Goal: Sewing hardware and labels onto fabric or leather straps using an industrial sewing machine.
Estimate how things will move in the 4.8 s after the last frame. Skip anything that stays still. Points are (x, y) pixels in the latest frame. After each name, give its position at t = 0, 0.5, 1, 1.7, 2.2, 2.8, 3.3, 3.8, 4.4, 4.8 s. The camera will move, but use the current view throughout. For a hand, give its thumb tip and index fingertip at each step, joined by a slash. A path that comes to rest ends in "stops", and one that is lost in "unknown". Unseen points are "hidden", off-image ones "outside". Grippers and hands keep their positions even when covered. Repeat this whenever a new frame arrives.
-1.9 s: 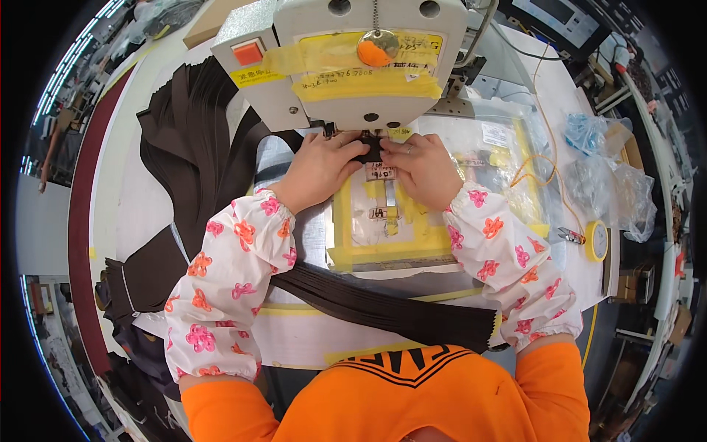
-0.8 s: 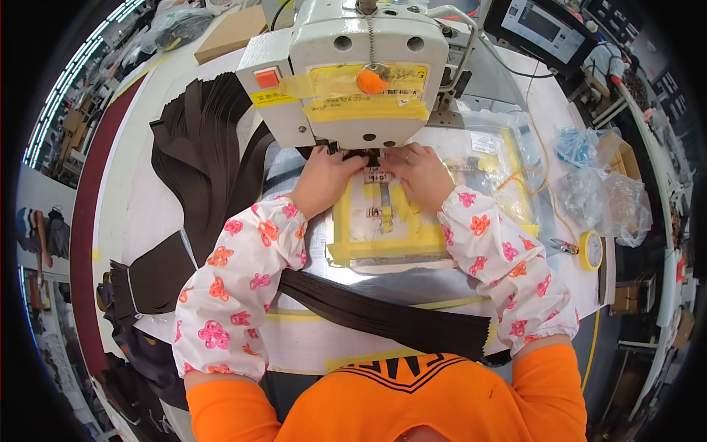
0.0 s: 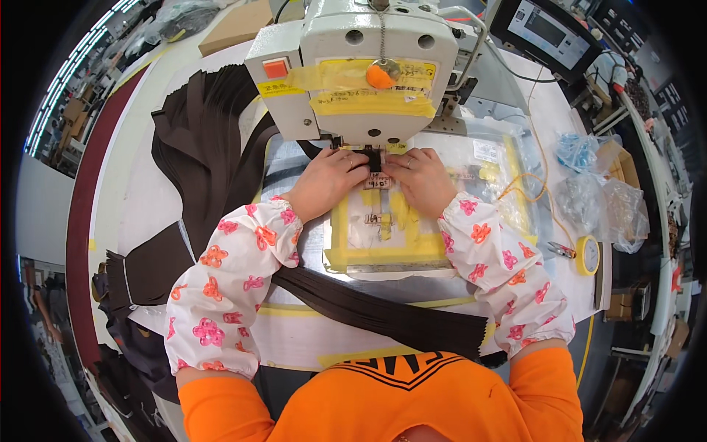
dark brown webbing strap: (258, 137) (256, 138) (312, 150) (256, 142) stops
dark brown webbing strap: hidden hidden hidden hidden (355, 302) (271, 213) (294, 163) (299, 163) (300, 159) (302, 158)
left hand: (359, 185)/(362, 173) (339, 163)/(347, 155) (293, 134)/(300, 113) (354, 240)/(347, 233) (375, 290)/(367, 285) (386, 203)/(380, 196) (373, 157)/(371, 164) (372, 174)/(378, 163) (377, 185)/(382, 171) (380, 191)/(383, 176)
right hand: (401, 179)/(387, 171) (403, 165)/(384, 154) (407, 175)/(391, 168) (409, 175)/(399, 169) (418, 218)/(409, 211) (440, 170)/(449, 163) (389, 150)/(394, 146) (390, 144)/(391, 133) (399, 148)/(398, 134) (394, 173)/(392, 148)

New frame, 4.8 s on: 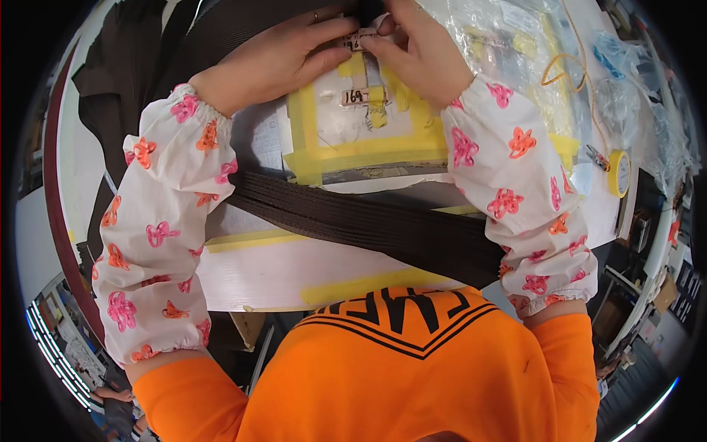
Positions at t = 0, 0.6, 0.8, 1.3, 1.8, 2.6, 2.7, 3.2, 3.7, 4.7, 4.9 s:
dark brown webbing strap: (221, 28) (181, 33) (170, 36) (154, 46) (158, 57) (149, 68) (148, 69) (147, 50) (150, 51) (144, 55) (216, 47)
left hand: (355, 47)/(359, 26) (322, 34)/(351, 11) (299, 43)/(322, 24) (300, 45)/(316, 23) (293, 47)/(305, 25) (283, 35)/(286, 17) (281, 33)/(284, 14) (292, 48)/(304, 30) (301, 58)/(307, 42) (216, 19)/outside (189, 40)/(207, 5)
right hand: (376, 21)/outside (366, 42)/(354, 13) (366, 43)/(348, 17) (353, 53)/(343, 36) (348, 52)/(337, 33) (345, 36)/(331, 27) (347, 35)/(329, 24) (365, 44)/(332, 24) (353, 48)/(339, 35) (354, 30)/(330, 15) (352, 37)/(334, 29)

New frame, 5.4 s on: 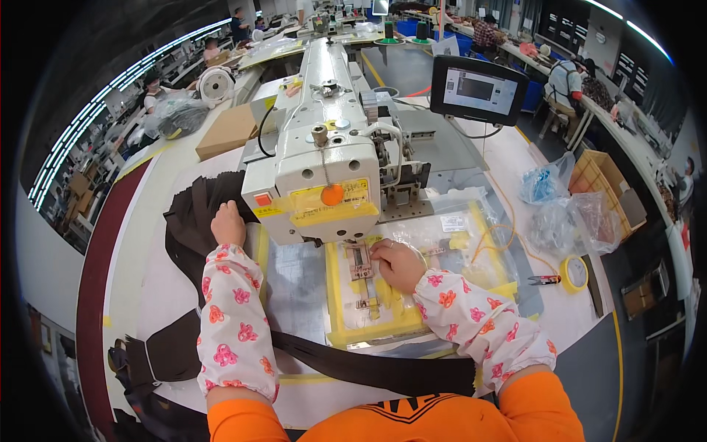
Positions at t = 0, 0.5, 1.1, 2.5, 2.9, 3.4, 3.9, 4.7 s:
dark brown webbing strap: (237, 199) (268, 248) (268, 248) (268, 248) (268, 248) (268, 248) (268, 248) hidden
dark brown webbing strap: hidden (358, 366) (338, 285) (310, 257) (305, 256) (307, 256) (303, 256) (271, 248)
left hand: (239, 214)/(234, 208) (364, 357)/(362, 353) (339, 272)/(337, 270) (366, 266)/(370, 252) (362, 276)/(364, 259) (364, 278)/(369, 261) (365, 276)/(365, 263) (344, 266)/(355, 256)
right hand: (382, 262)/(376, 260) (383, 261)/(378, 256) (409, 258)/(415, 243) (370, 231)/(373, 223) (371, 256)/(372, 235) (378, 253)/(385, 250) (376, 269)/(369, 258) (383, 268)/(368, 256)

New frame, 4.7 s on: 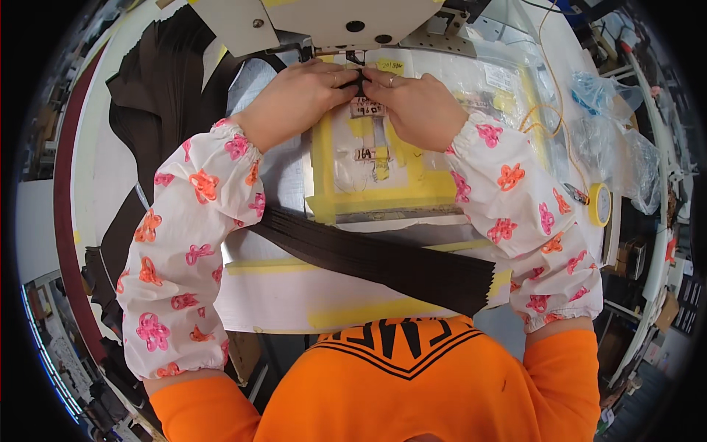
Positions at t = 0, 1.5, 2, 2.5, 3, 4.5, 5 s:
dark brown webbing strap: (224, 77) (213, 77) (208, 77) (206, 75) (203, 76) (184, 26) (205, 85)
left hand: (335, 98)/(352, 86) (341, 100)/(346, 83) (337, 81)/(339, 63) (344, 108)/(351, 94) (343, 115)/(348, 101) (198, 46)/(195, 42) (359, 227)/(348, 222)
right hand: (392, 108)/(371, 89) (389, 105)/(374, 91) (389, 90)/(371, 75) (390, 110)/(370, 90) (386, 107)/(371, 92) (393, 97)/(376, 85) (392, 90)/(379, 78)

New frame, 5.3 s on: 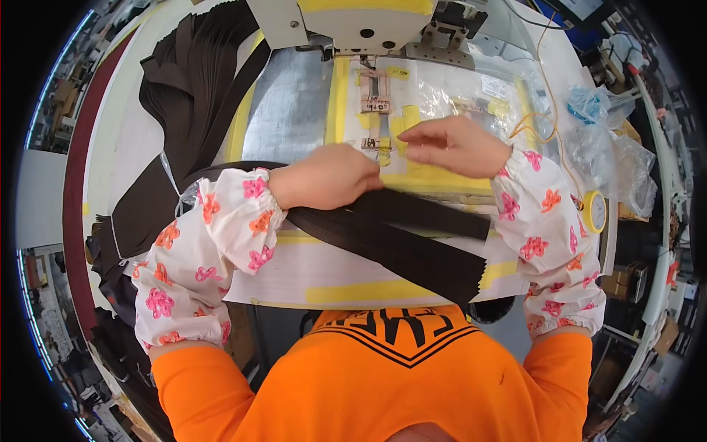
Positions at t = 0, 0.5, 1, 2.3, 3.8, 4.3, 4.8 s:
dark brown webbing strap: (381, 204) (318, 89) (298, 93) (294, 85) (241, 74) (235, 74) (228, 82)
left hand: (374, 174)/(365, 172) (405, 137)/(396, 138) (370, 79)/(364, 79) (384, 105)/(385, 90) (337, 105)/(353, 89) (340, 106)/(351, 90) (336, 108)/(343, 93)
right hand: (409, 154)/(403, 131) (425, 79)/(427, 78) (392, 76)/(401, 67) (396, 74)/(401, 57) (382, 118)/(371, 98) stops

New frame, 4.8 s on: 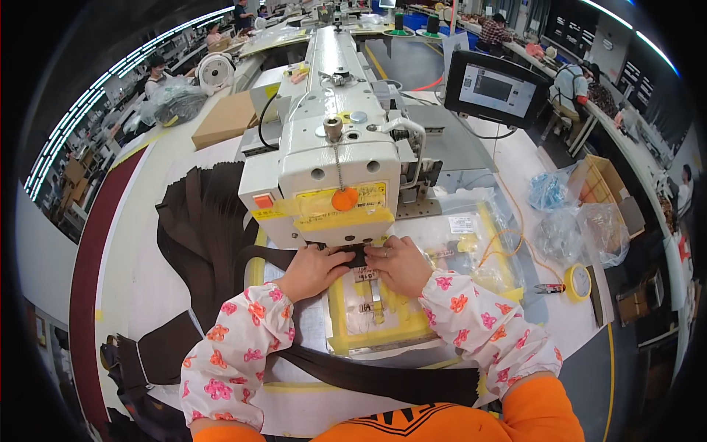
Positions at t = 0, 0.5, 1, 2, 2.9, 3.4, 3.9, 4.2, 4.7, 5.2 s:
dark brown webbing strap: (260, 252) (251, 255) (259, 246) (252, 246) (241, 199) (258, 243) stops
dark brown webbing strap: hidden hidden hidden hidden hidden hidden (358, 296) (314, 273) (296, 256) (292, 254)
left hand: (345, 270)/(349, 256) (338, 261)/(338, 248) (344, 267)/(350, 255) (341, 264)/(351, 255) (249, 207)/(241, 209) (332, 295)/(323, 294) (354, 289)/(346, 290) (391, 312)/(384, 308) (354, 247)/(352, 246) (359, 260)/(365, 250)
right hand: (380, 271)/(370, 262) (379, 262)/(367, 252) (385, 264)/(370, 252) (381, 260)/(369, 251) (397, 256)/(385, 253) (399, 255)/(389, 251) (406, 302)/(401, 268) (407, 246)/(417, 239) (371, 240)/(376, 230) (373, 235)/(372, 221)

